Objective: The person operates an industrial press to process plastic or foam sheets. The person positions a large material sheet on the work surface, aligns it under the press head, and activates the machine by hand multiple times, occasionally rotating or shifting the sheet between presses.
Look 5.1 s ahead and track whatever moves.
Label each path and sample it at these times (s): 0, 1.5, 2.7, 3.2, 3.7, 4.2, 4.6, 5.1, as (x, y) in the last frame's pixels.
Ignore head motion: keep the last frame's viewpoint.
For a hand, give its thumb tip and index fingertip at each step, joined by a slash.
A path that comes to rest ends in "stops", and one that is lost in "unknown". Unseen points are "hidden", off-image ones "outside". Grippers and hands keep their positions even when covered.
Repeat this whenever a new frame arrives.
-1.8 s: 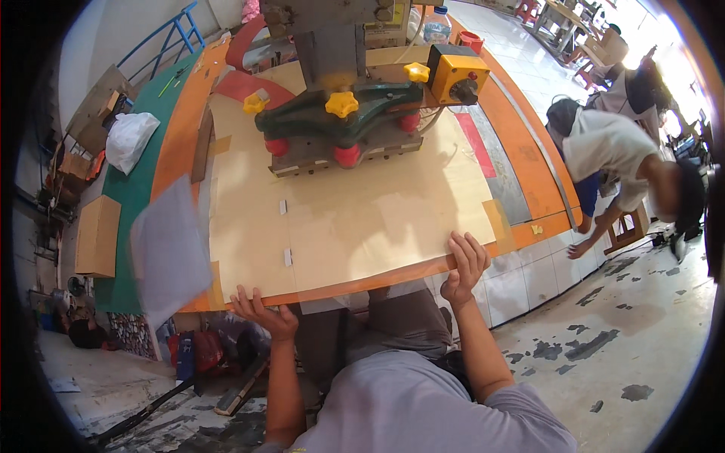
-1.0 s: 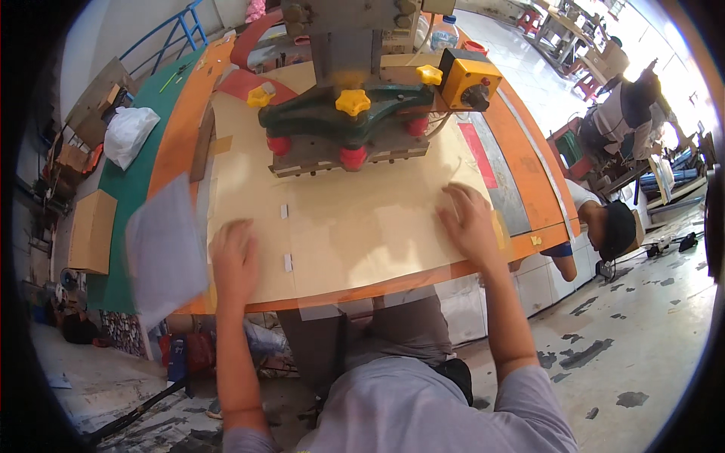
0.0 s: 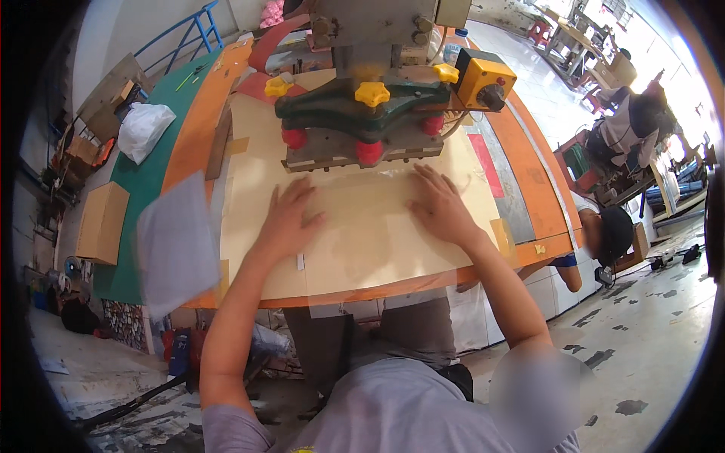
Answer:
clear plastic sheet: (379, 240) (373, 230) (374, 224) (374, 224) (374, 226) (400, 257) (521, 314) hidden
left hand: (322, 214)/(316, 188) (319, 242)/(311, 208) (293, 296)/(285, 274) (293, 296)/(285, 275) (294, 298)/(287, 276) (294, 296)/(286, 276) (208, 276)/(200, 261) (198, 273)/(192, 261)
right hand: (411, 201)/(413, 172) (417, 223)/(421, 191) (456, 262)/(458, 246) (418, 285)/(422, 257) (416, 271)/(410, 256) (473, 270)/(477, 258) (558, 303)/(558, 300) (468, 344)/(469, 339)

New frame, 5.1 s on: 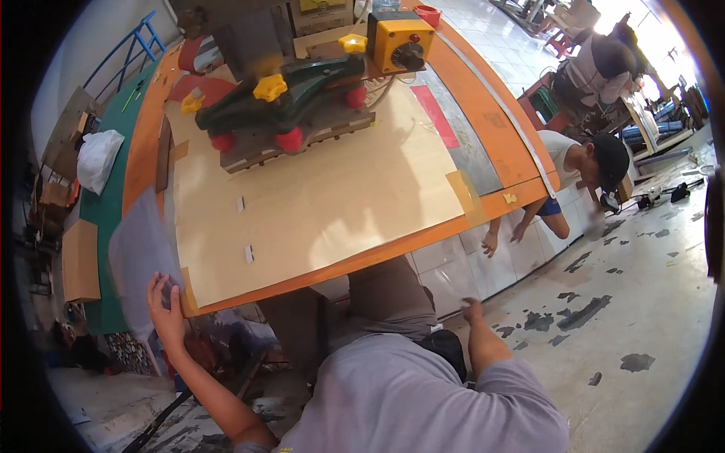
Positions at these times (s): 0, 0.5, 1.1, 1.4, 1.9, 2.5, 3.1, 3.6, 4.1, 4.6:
clear plastic sheet: hidden (146, 257) (347, 244) (319, 225) (322, 219) (319, 223) (320, 216) stops
left hand: (172, 284)/(165, 274) (163, 289)/(161, 277) (323, 302)/(305, 270) (320, 286)/(300, 253) unknown
right hand: (462, 304)/(462, 298) (445, 280)/(448, 282) (423, 250)/(428, 237) (406, 213)/(403, 188) (402, 203)/(395, 180) (398, 204)/(395, 178) (419, 211)/(413, 204) (428, 220)/(421, 216) (427, 219)/(421, 215) (395, 157)/(396, 132)

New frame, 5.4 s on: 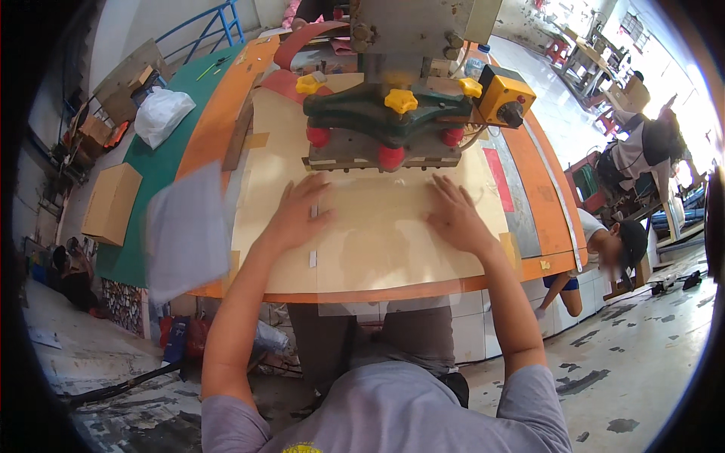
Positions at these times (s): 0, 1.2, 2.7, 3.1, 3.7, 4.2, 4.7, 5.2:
clear plastic sheet: (387, 238) (379, 223) (398, 231) (398, 231) (398, 231) (377, 229) (378, 228) (512, 297)
left hand: (328, 212)/(327, 184) (338, 235)/(337, 210) (273, 296)/(255, 268) unknown
right hand: (428, 212)/(429, 182) (408, 208)/(415, 175) (480, 284)/(488, 262) (481, 283)/(490, 260) (483, 285)/(492, 261) (414, 274)/(413, 247) (406, 273)/(404, 257) (567, 293)/(569, 284)

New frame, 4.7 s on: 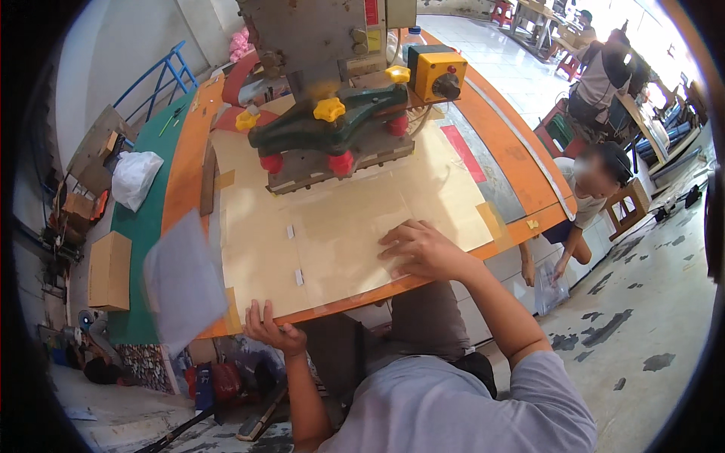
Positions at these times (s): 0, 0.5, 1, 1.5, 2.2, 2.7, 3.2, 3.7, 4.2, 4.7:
clear plastic sheet: (358, 233) (504, 265) (555, 274) (513, 285) (513, 285) (513, 285) hidden hidden hidden hidden
clear plastic sheet: hidden hidden hidden hidden (183, 280) (185, 282) (371, 279) (370, 250) stops
left hand: (285, 320)/(266, 300) (285, 323)/(268, 301) (280, 320)/(261, 298) (218, 307)/(204, 295) (197, 303)/(200, 295) (192, 296)/(203, 283) (444, 336)/(437, 304) (359, 292)/(340, 264) (357, 290)/(336, 260) (332, 301)/(315, 268)
right hand: (393, 269)/(388, 254) (563, 247)/(562, 237) (594, 248)/(595, 245) (565, 265)/(566, 260) (540, 278)/(540, 273) (524, 279)/(524, 282) (415, 281)/(402, 251) (401, 234)/(392, 206) (393, 227)/(385, 199) (440, 244)/(436, 218)

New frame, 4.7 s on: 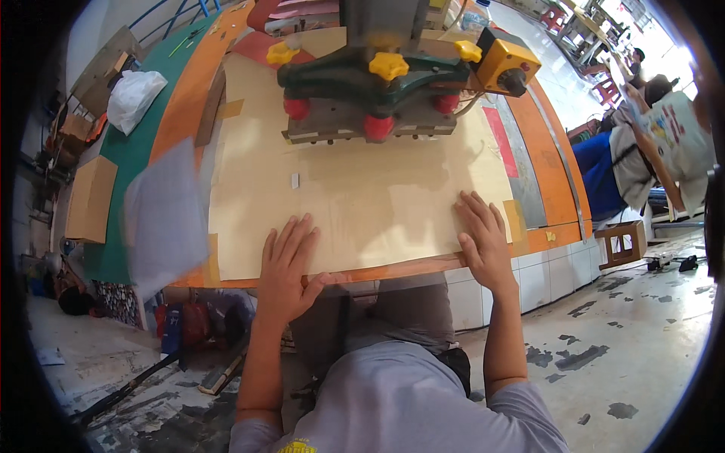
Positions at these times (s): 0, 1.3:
left hand: (327, 268)/(315, 227) (290, 283)/(266, 260)
right hand: (457, 230)/(459, 201) (481, 257)/(482, 230)

